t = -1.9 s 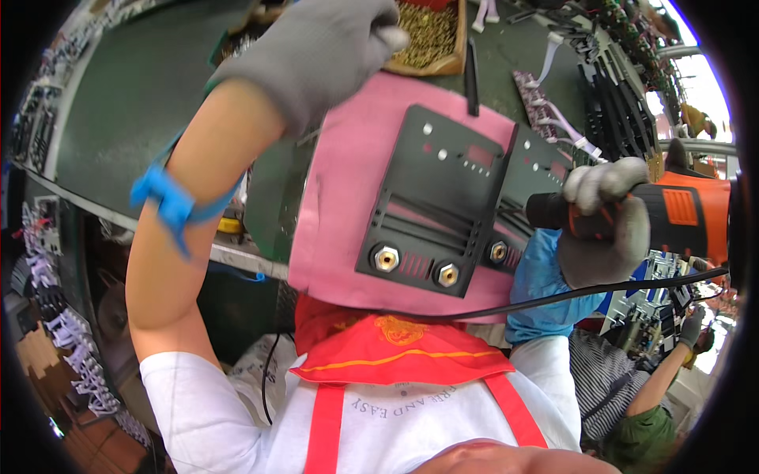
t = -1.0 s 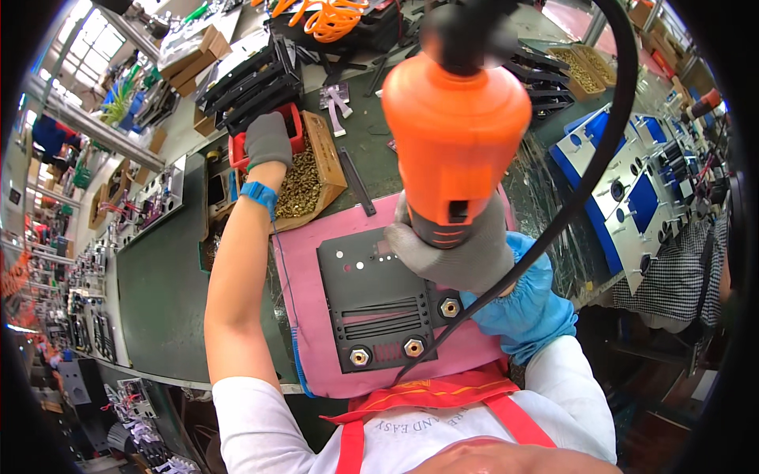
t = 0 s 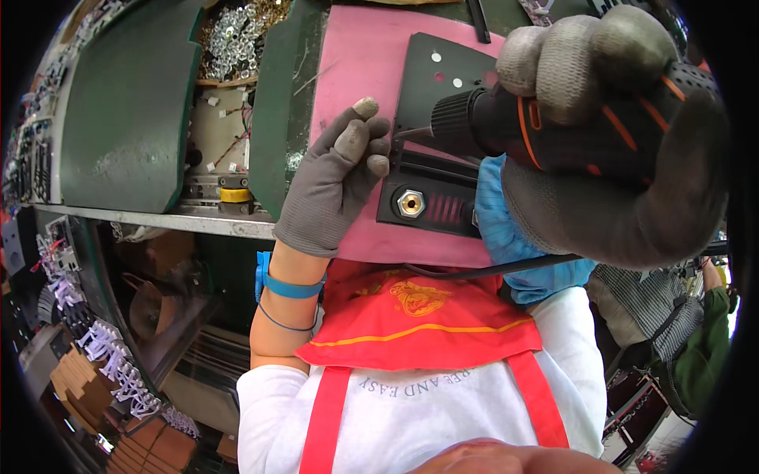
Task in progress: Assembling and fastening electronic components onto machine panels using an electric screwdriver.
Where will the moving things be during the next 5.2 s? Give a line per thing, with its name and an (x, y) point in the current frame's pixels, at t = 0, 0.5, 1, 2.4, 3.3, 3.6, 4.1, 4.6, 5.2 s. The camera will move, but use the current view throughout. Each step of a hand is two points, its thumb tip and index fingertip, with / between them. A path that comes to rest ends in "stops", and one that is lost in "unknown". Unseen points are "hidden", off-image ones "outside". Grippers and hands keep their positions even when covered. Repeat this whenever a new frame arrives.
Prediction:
orange electric screwdriver: (617, 128) (581, 114) (546, 96) (460, 89) (503, 83) (480, 78) (488, 83) (526, 71) (474, 77)
black vented machine panel: (441, 148) (441, 148) (441, 148) (433, 148) (425, 140) (425, 140) (425, 140) (450, 137) (448, 137)
left hand: (341, 115)/(363, 109) (357, 123)/(408, 146) (387, 165)/(369, 125) (397, 165)/(387, 123) (348, 112)/(395, 121) (340, 99)/(396, 132) (345, 107)/(397, 155) (408, 157)/(394, 110) (403, 146)/(392, 109)
right hand: (714, 163)/(637, 62) (720, 203)/(611, 15) (676, 115)/(548, 20) (490, 9)/(439, 15) (637, 67)/(523, 40) (601, 98)/(460, 52) (619, 120)/(462, 46) (655, 74)/(563, 3) outside

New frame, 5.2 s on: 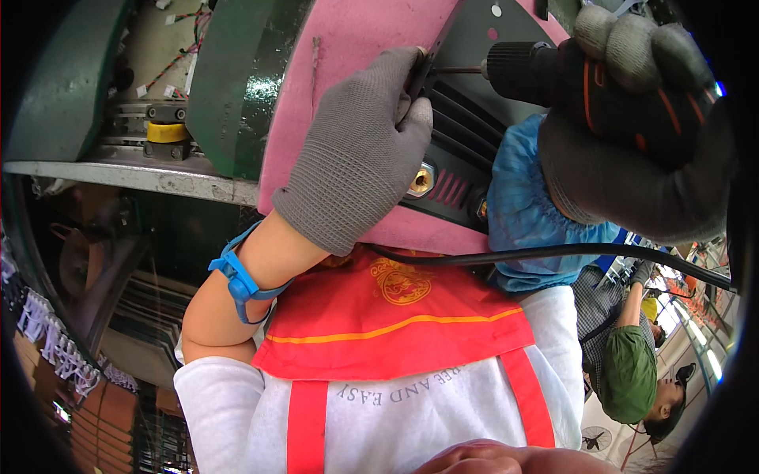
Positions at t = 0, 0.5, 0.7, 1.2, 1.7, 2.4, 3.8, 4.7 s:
orange electric screwdriver: (629, 97) (607, 72) (598, 73) (666, 242) (657, 256) (660, 250) (634, 195) (653, 227)
black vented machine panel: (474, 107) (476, 104) (472, 101) (375, 54) (336, 44) stops
black vented machine panel: hidden hidden hidden (574, 140) (574, 140) (574, 140) (539, 142) (555, 151)
left hand: (424, 103)/(421, 51) (425, 97)/(421, 56) (421, 97)/(420, 59) (295, 26)/outside (532, 120)/(529, 147) (553, 134)/(525, 144) (491, 156)/(491, 123) (500, 140)/(507, 115)

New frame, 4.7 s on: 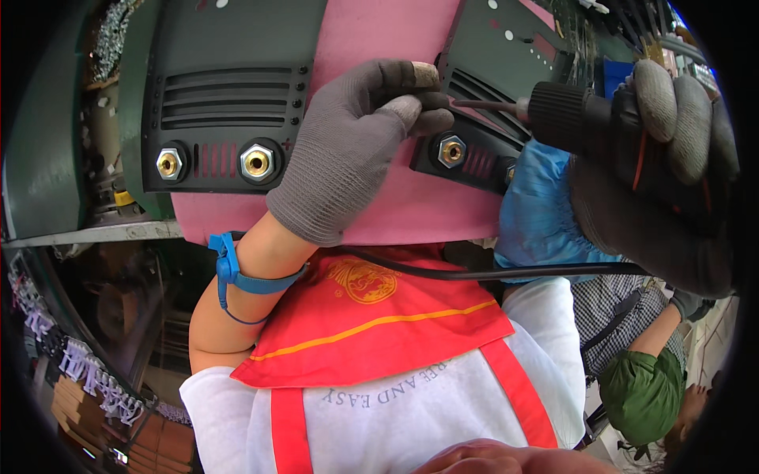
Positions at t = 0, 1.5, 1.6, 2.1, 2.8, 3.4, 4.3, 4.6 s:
orange electric screwdriver: (646, 142) (645, 108) (643, 106) (616, 93) (658, 82) (710, 143) (714, 170) (720, 208)
black vented machine panel: (492, 92) (499, 88) (498, 88) (487, 92) (481, 81) (505, 86) stops
left hand: (410, 103)/(423, 73) (441, 127)/(429, 72) (440, 127)/(429, 72) (435, 117)/(432, 74) (433, 113)/(419, 71) unknown
right hand: (731, 225)/(713, 140) (708, 153)/(677, 87) (710, 151)/(679, 84) (690, 102)/(642, 31) (651, 99)/(585, 13) unknown

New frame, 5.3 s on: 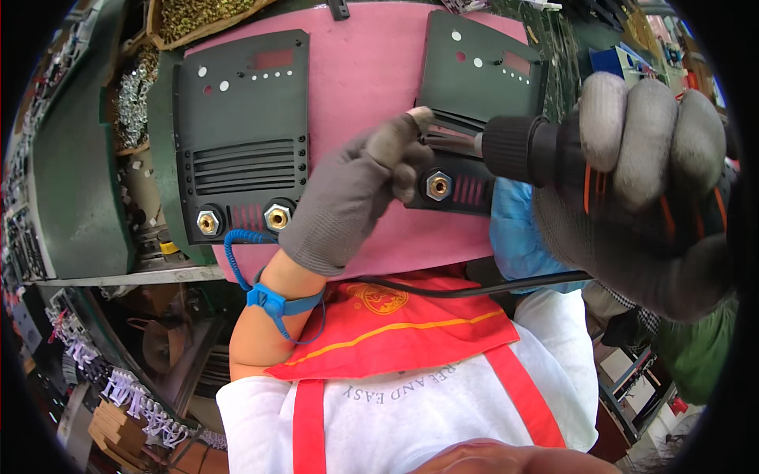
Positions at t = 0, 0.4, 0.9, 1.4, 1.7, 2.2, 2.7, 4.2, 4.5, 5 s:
orange electric screwdriver: (640, 175) (564, 91) (525, 87) (498, 80) (504, 87) (569, 132) (586, 122) (495, 48) (648, 34) hidden
black vented machine panel: (474, 114) (468, 117) (465, 119) (460, 124) (455, 125) (467, 119) (467, 119) (455, 119) (480, 128) (480, 128)
left hand: (398, 116)/(427, 128) (422, 157)/(404, 105) (423, 153)/(413, 116) (426, 149)/(413, 112) (412, 159)/(405, 120) (390, 108)/(408, 99) (386, 96)/(426, 134) (423, 140)/(408, 106) (357, 271)/(355, 202) (111, 374)/(97, 343)
right hand: (722, 298)/(684, 206) (685, 135)/(598, 35) (659, 106)/(554, 23) (599, 75)/(493, 19) (579, 82)/(477, 32) (716, 212)/(670, 104) (731, 237)/(687, 98) (503, 9)/(474, 15) unknown

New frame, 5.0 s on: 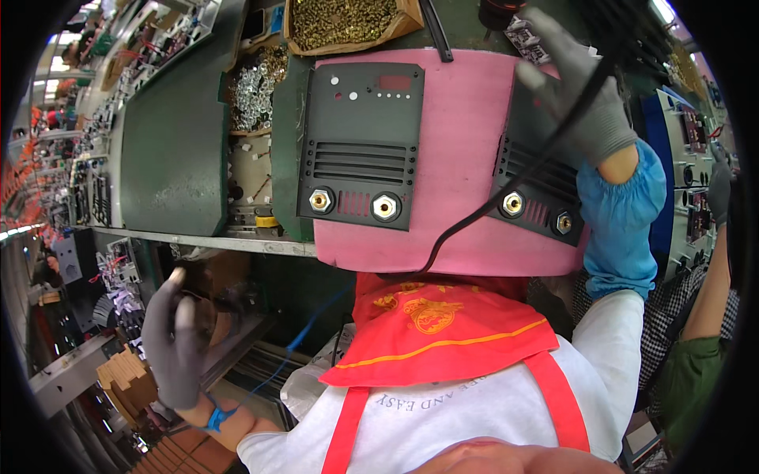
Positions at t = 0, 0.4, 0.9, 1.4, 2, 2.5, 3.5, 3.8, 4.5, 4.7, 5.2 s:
black vented machine panel: (362, 145) (355, 144) (327, 176) (336, 191) (333, 174) (331, 185) (387, 177) (387, 177) (340, 190) (341, 189) (337, 194)
black vented machine panel: (546, 160) (555, 181) (524, 184) (464, 185) stops
black vented machine panel: hidden hidden hidden hidden hidden (614, 1) (581, 234) (584, 210) (578, 192) (582, 162) (551, 98)
left hand: (181, 304)/(176, 274) (404, 151)/(426, 129) (280, 161)/(271, 145) (293, 159)/(275, 131) (402, 168)/(397, 126) (400, 166)/(396, 125) (548, 216)/(547, 180) (549, 241)/(523, 190) (293, 200)/(282, 176) (293, 190)/(285, 170) (288, 193)/(284, 172)
right hand: (528, 62)/(526, 19) (518, 159)/(521, 142) (555, 145)/(567, 142) (647, 52)/(635, 53) (654, 31)/(652, 24) (630, 24)/(633, 2) (639, 195)/(653, 177) (620, 173)/(613, 154) (621, 162)/(623, 154) (614, 119)/(613, 117) (654, 36)/(634, 36)

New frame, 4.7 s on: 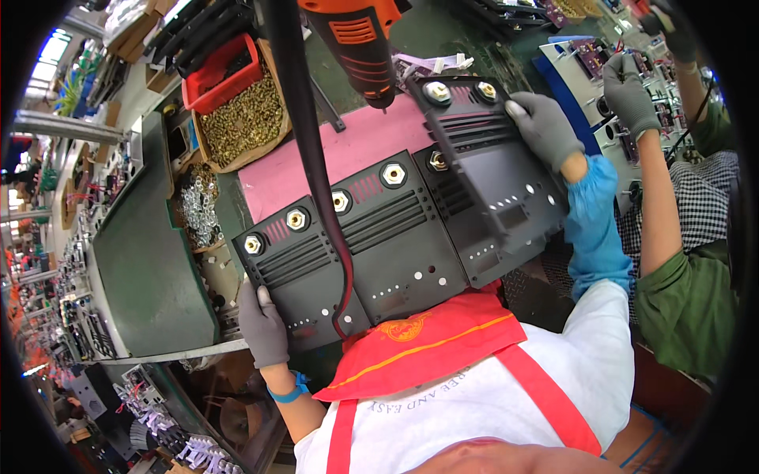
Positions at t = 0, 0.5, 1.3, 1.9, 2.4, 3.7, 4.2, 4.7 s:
black vented machine panel: (299, 276) (297, 282) (295, 282) (306, 303) stops
black vented machine panel: (489, 166) (441, 123) stops
black vented machine panel: hidden hidden hidden (228, 159) (308, 190) (357, 182) stops
purple circuit board strip with ribbon cables: (415, 71) (415, 71) (415, 71) (415, 71) hidden (432, 24) (495, 238) (455, 280)
left hand: (262, 289)/(250, 274) (259, 293)/(250, 276) (264, 293)/(250, 276) (188, 231)/(201, 190) (216, 241)/(214, 225) (352, 358)/(343, 336) (501, 268)/(493, 235) (480, 296)/(454, 283)
right hand: (510, 104)/(510, 99) outside/(507, 4) outside (242, 42)/(220, 34) (273, 100)/(252, 103) (442, 10)/(440, 5) (613, 202)/(641, 163) (480, 292)/(487, 269)

